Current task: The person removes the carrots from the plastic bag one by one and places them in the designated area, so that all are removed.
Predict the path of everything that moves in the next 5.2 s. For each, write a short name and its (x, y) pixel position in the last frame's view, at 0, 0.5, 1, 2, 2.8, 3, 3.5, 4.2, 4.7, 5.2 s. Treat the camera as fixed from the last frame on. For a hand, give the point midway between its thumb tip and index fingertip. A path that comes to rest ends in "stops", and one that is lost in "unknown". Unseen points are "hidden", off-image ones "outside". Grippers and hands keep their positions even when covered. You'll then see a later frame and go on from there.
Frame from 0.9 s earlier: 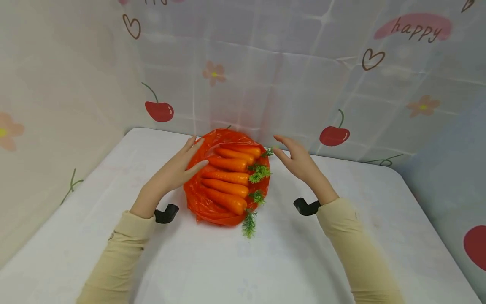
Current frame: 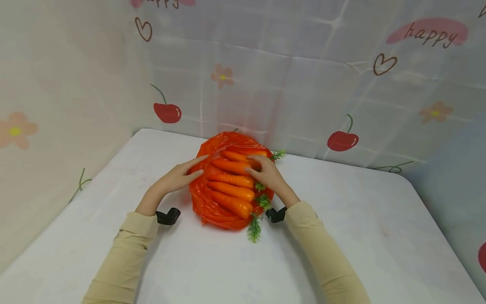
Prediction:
orange carrot with green top: (234, 167) (234, 167) (233, 167) (232, 169) (238, 164) (243, 160) (265, 153) (310, 158) (311, 166) (306, 173)
right hand: (247, 163) (249, 167) (246, 167) (246, 170) (254, 164) (258, 161) (281, 156) (325, 161) (330, 168) (328, 171)

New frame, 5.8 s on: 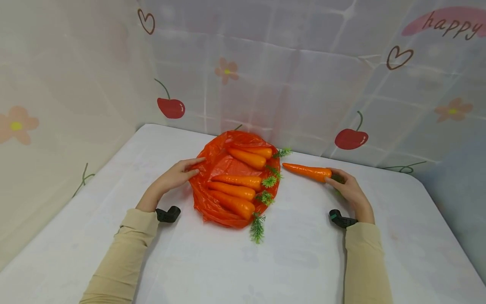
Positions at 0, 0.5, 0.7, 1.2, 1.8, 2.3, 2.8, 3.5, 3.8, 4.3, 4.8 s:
right hand: (329, 172) (330, 173) (333, 171) (333, 170) (333, 170) (333, 169) (339, 169) (338, 146) (290, 141) (255, 146) (254, 156)

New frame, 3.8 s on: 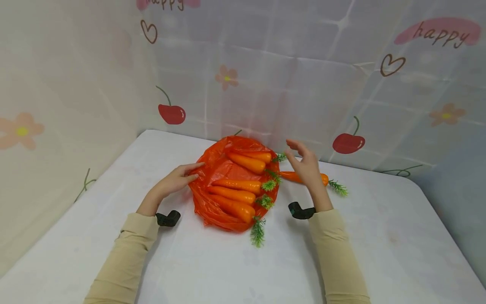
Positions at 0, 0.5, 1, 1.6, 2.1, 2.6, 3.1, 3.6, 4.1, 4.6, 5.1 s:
orange carrot with green top: (248, 163) (248, 163) (248, 162) (246, 165) (247, 165) (245, 163) (249, 157) (256, 154) (273, 142) (295, 150) (314, 173)
right hand: (288, 145) (255, 150) (254, 160) (255, 165) (256, 167) (256, 163) (261, 157) (269, 154) (288, 144) (311, 151) (332, 173)

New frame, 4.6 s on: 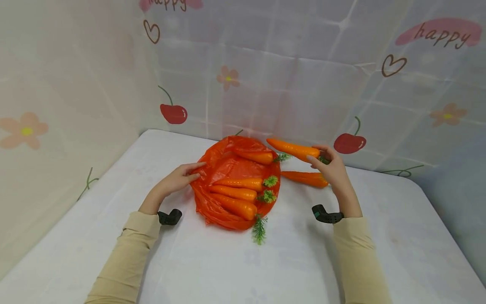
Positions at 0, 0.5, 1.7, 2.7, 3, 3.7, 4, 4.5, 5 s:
orange carrot with green top: (296, 150) (315, 173) (310, 191) (309, 188) (308, 191) stops
right hand: (312, 151) (333, 173) (328, 190) (330, 188) (334, 186) (332, 188) (333, 188) (340, 186) (324, 171)

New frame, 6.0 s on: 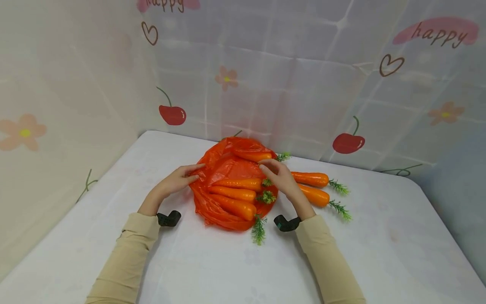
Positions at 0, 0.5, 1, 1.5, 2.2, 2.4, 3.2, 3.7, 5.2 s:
orange carrot with green top: (241, 183) (241, 183) (240, 183) (240, 182) (247, 179) (249, 178) (269, 181) (288, 190) (303, 208)
right hand: (261, 166) (255, 177) (255, 182) (254, 181) (261, 178) (263, 177) (284, 183) (303, 194) (319, 209)

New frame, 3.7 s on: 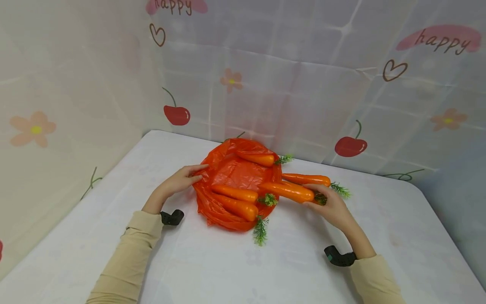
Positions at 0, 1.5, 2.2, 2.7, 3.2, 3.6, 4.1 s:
orange carrot with green top: (290, 192) (305, 210) stops
right hand: (306, 195) (321, 211) (322, 210) (322, 209) (324, 202) (304, 184) (257, 183)

